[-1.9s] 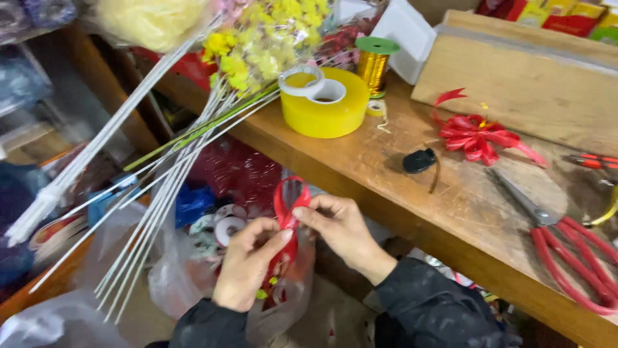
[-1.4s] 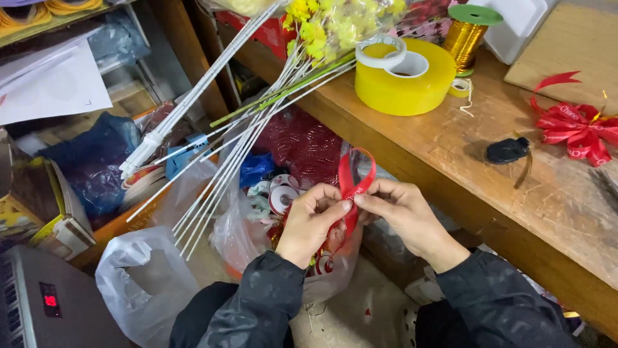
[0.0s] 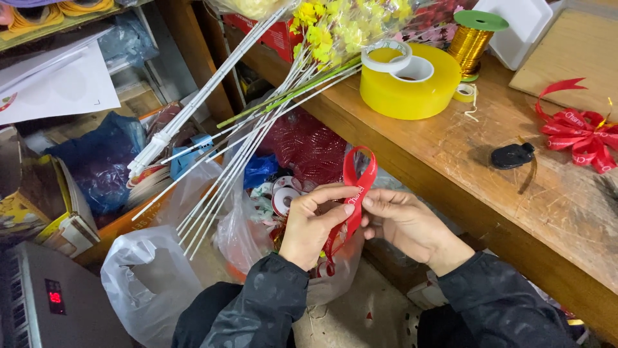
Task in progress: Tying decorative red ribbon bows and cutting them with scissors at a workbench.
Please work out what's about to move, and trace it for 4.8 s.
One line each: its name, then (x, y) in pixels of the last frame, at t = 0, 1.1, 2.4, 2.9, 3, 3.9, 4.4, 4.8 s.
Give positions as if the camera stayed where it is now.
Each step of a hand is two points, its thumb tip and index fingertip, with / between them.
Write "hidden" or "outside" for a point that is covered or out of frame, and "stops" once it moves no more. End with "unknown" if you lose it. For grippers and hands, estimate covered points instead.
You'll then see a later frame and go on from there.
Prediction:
red printed ribbon: (356, 196) (365, 200) (338, 185) (363, 265) (359, 266) (350, 244) (382, 208) (388, 203)
left hand: (354, 206)/(356, 188) (358, 214)/(362, 187) (274, 125)/(296, 103) (341, 217)/(321, 231) (356, 217)/(371, 257) (321, 217)/(321, 214) (343, 193)/(344, 180) (356, 200)/(354, 181)
right hand: (361, 199)/(357, 206) (362, 197)/(359, 206) (454, 209)/(444, 200) (356, 279)/(352, 288) (350, 272)/(352, 281) (366, 237)/(364, 242) (381, 196)/(376, 202) (387, 194)/(379, 196)

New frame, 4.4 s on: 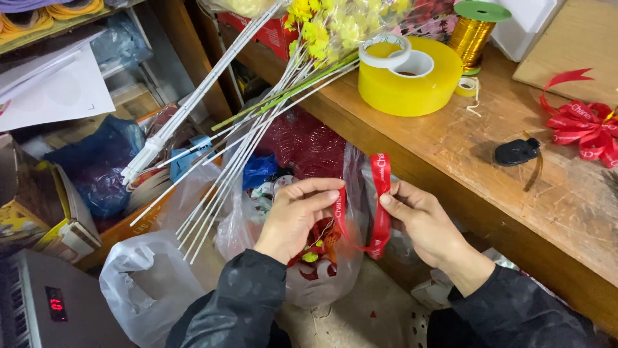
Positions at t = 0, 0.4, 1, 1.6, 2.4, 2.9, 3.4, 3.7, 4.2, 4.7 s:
red printed ribbon: (381, 208) (388, 203) (386, 205) (381, 205) (380, 216) (398, 215) (406, 209) (400, 207) (394, 207) (392, 207)
left hand: (342, 194)/(342, 180) (355, 201)/(352, 181) (369, 208)/(368, 180) (370, 213)/(368, 179) (361, 211)/(368, 188) (354, 214)/(368, 204) (363, 217)/(369, 194) (369, 218)/(371, 186) (381, 217)/(380, 183) (376, 219)/(381, 183)
right hand: (381, 196)/(376, 202) (386, 193)/(379, 195) (378, 203)/(370, 203) (372, 198)/(367, 199) (387, 208)/(378, 206) (417, 211)/(405, 212) (396, 213)/(394, 203) (385, 208)/(384, 202) (379, 207)/(375, 201) (377, 207)/(372, 199)

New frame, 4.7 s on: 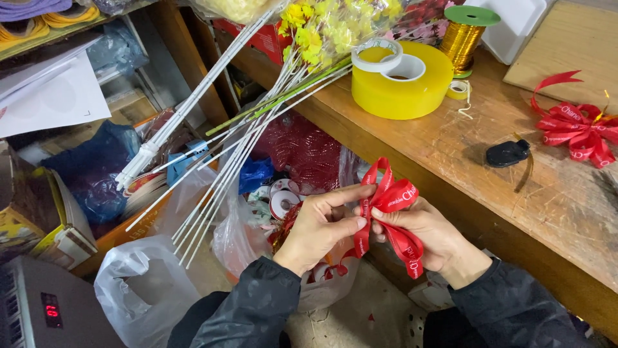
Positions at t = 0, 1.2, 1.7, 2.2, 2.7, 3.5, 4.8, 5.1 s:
red printed ribbon: (384, 211) (398, 204) (397, 202) (371, 224) (401, 194) (415, 180) (500, 180) (445, 178)
left hand: (368, 222)/(372, 186) (371, 229)/(369, 178) (361, 200)/(360, 185) (357, 198)/(360, 197) (357, 197)/(356, 200) (388, 231)/(390, 228) (267, 159)/(274, 160) (350, 210)/(363, 237)
right hand: (369, 211)/(365, 203) (380, 201)/(385, 190) (382, 200)/(389, 191) (355, 229)/(351, 219) (390, 190)/(396, 178) (417, 174)/(415, 174) (526, 160)/(537, 151) (444, 170)/(448, 171)

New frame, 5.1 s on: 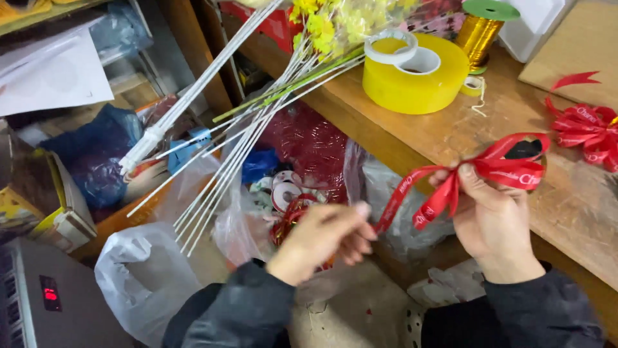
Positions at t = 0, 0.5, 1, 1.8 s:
red printed ribbon: (464, 176) (472, 176) (441, 199) (408, 213)
left hand: (363, 205)/(374, 233) (343, 186)/(362, 175) (332, 178)/(345, 166) (380, 214)/(383, 191)
right hand: (462, 168)/(466, 170) (471, 171)/(471, 170) (436, 196)/(436, 188) (397, 211)/(395, 211)

